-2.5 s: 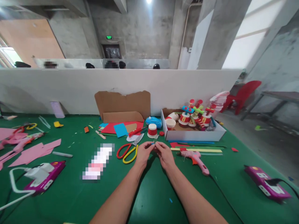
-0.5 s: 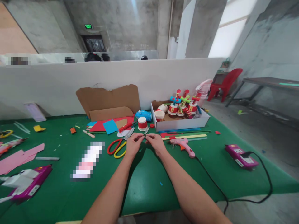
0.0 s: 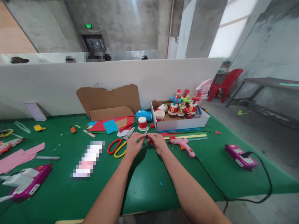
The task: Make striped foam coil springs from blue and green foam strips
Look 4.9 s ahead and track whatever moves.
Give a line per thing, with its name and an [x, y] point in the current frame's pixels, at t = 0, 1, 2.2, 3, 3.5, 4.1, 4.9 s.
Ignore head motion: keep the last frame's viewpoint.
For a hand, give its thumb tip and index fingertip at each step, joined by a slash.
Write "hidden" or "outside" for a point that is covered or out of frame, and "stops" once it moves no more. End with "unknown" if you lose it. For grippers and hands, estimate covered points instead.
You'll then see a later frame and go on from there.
pink hot glue gun: [183, 144] [183, 144] [183, 144] [184, 144] [181, 133] [169, 140] [163, 140]
right hand: [146, 133]/[146, 136] [145, 133]/[147, 132] [145, 134]/[146, 134] [187, 149]/[188, 147] [181, 144]/[184, 140] [166, 148]/[167, 142] [161, 149]/[160, 139]

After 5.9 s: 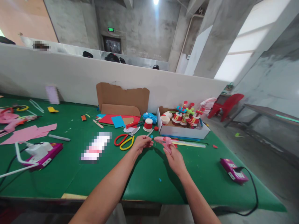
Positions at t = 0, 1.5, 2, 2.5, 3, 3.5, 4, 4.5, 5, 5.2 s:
pink hot glue gun: [166, 142] [166, 142] [166, 141] [166, 142] [166, 142] [166, 142] [169, 142] [184, 147] [181, 148] [185, 151]
right hand: [165, 149]/[164, 141] [165, 148]/[164, 141] [166, 148]/[164, 141] [165, 148]/[164, 141] [165, 148]/[164, 140] [165, 148]/[164, 141] [167, 147]/[166, 146] [180, 150]/[181, 152] [177, 142]/[177, 143] [156, 135]/[157, 133]

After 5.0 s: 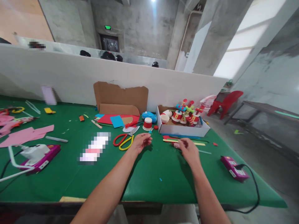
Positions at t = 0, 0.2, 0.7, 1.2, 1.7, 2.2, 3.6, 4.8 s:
right hand: [177, 141]/[177, 141] [156, 134]/[156, 133] [151, 137]/[152, 133] [151, 137]/[151, 134] [152, 137]/[151, 135] [151, 137]/[151, 135] [152, 138]/[152, 137] [154, 135]/[155, 134]

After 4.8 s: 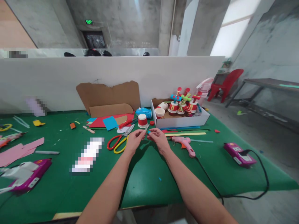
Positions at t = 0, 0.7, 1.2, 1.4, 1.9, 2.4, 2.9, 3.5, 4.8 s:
scissors with red and yellow handles: [121, 139] [121, 139] [121, 139] [121, 139] [121, 139] [121, 139] [121, 139] [121, 139] [130, 143]
left hand: [146, 131]/[147, 132] [147, 135]/[146, 134] [146, 133]/[145, 133] [148, 133]/[147, 133] [149, 135]/[148, 133] [147, 134]/[146, 131] [149, 135]/[148, 133] [147, 135]/[146, 133] [124, 151]/[124, 151]

